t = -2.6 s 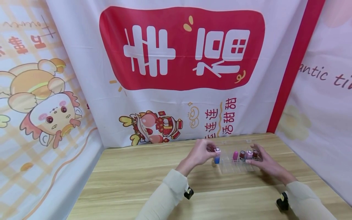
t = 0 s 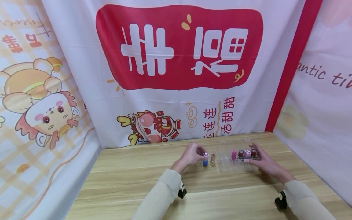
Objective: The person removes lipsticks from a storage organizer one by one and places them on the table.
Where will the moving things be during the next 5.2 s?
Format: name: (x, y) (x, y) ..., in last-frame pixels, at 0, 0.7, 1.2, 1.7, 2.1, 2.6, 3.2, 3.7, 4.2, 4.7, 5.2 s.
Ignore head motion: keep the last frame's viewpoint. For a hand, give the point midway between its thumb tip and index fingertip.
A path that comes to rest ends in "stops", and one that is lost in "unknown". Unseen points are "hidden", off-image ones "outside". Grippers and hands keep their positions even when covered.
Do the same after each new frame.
left hand: (204, 157) (203, 157) (202, 155) (200, 155) (200, 157) (202, 158) (206, 160) (211, 161) (214, 160) (219, 158) (221, 154)

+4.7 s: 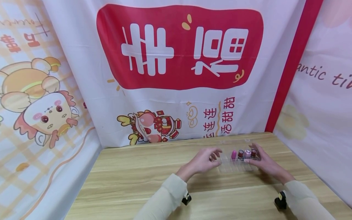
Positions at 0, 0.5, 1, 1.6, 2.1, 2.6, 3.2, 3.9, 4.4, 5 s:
left hand: (219, 158) (221, 154) (223, 151) (226, 149) (227, 146) (228, 147) (232, 147) (232, 149) (233, 153) (232, 155)

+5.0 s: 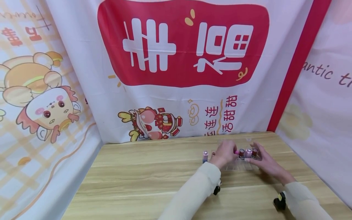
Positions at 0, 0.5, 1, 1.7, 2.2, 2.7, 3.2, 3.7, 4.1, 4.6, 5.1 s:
hot pink lipstick: (236, 153) (236, 153) (237, 152) (236, 151) (236, 150) (234, 150) (233, 150) (232, 150) (232, 151) (230, 152) (228, 153)
left hand: (233, 155) (234, 154) (236, 152) (237, 150) (236, 149) (233, 148) (232, 148) (232, 147) (231, 148) (230, 149) (228, 150)

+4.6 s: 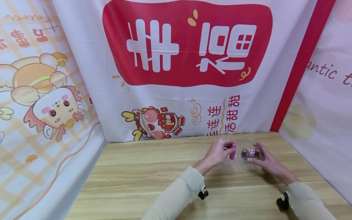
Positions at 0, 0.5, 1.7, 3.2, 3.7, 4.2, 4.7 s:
hot pink lipstick: (233, 152) (230, 152) (224, 154) (214, 153) (212, 154) (209, 153) (205, 153)
left hand: (233, 149) (230, 150) (225, 153) (215, 150) (212, 151) (210, 150) (205, 149)

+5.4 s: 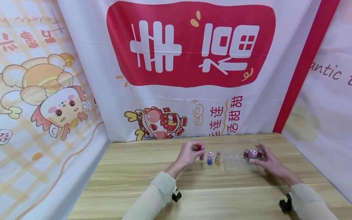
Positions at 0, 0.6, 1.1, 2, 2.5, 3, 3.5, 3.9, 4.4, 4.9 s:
left hand: (202, 150) (201, 152) (202, 153) (200, 155) (200, 155) (199, 152) (196, 152) (194, 153) (197, 156) (202, 158)

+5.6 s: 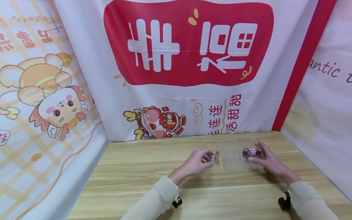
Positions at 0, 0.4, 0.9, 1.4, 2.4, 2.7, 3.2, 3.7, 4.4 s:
left hand: (211, 159) (216, 158) (221, 155) (227, 150) (237, 148) (238, 147) (242, 148) (243, 148) (244, 151)

